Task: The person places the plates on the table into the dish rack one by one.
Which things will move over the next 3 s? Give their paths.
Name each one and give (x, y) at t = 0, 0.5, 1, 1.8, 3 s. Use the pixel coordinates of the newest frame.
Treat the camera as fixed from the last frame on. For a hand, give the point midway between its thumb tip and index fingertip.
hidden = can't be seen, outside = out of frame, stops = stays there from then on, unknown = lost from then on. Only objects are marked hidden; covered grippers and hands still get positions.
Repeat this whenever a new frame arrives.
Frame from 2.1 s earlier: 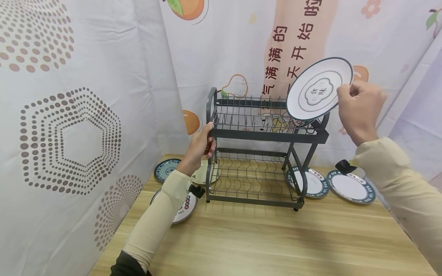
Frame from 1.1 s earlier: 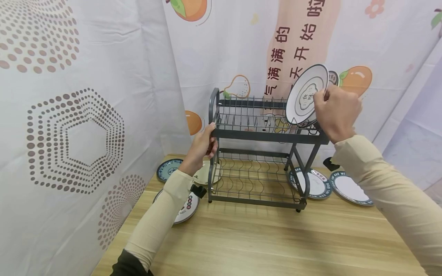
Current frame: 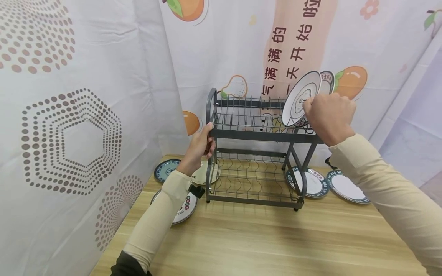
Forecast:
right hand: (318, 106) (325, 109) (336, 119) (353, 135) (382, 170)

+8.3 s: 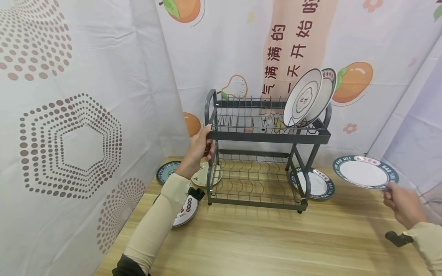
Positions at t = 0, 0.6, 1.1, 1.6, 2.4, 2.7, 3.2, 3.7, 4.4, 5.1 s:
white plate with teal lettered rim: (365, 172) (370, 162) (372, 152) (375, 145) (379, 132) (381, 129) (391, 120) (392, 112) (385, 103) (371, 94)
right hand: (388, 187) (395, 178) (400, 169) (404, 159) (407, 147) (409, 143) (420, 134) (422, 126) (416, 115) (401, 104)

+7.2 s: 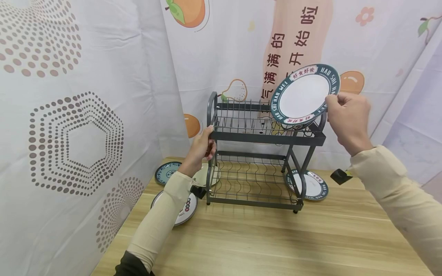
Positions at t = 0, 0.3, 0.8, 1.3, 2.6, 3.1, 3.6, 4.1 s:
white plate with teal lettered rim: (305, 95) (302, 94) (296, 97) (288, 100) stops
right hand: (335, 105) (332, 103) (316, 104) (304, 106) (301, 114) (309, 126) (323, 136) (336, 144)

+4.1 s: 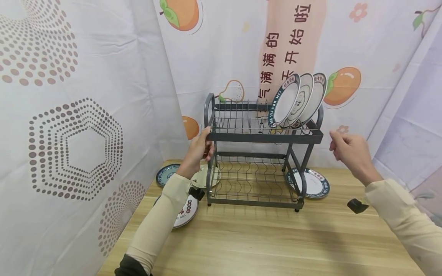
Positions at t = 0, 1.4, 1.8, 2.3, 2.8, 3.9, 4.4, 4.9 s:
white plate with teal lettered rim: (307, 183) (307, 183) (307, 183) (307, 183) (307, 183) hidden (314, 180) (320, 177)
right hand: (334, 142) (335, 182) (335, 186) (333, 191) (330, 196) unknown

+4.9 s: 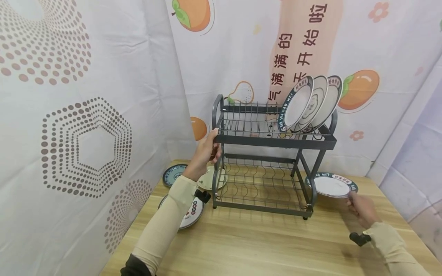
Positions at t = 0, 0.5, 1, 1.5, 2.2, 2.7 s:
white plate with teal lettered rim: (331, 185) (337, 182) (341, 176) (345, 170) (351, 163) (359, 156)
right hand: (348, 199) (354, 195) (362, 190) (366, 185) (376, 177) (387, 171)

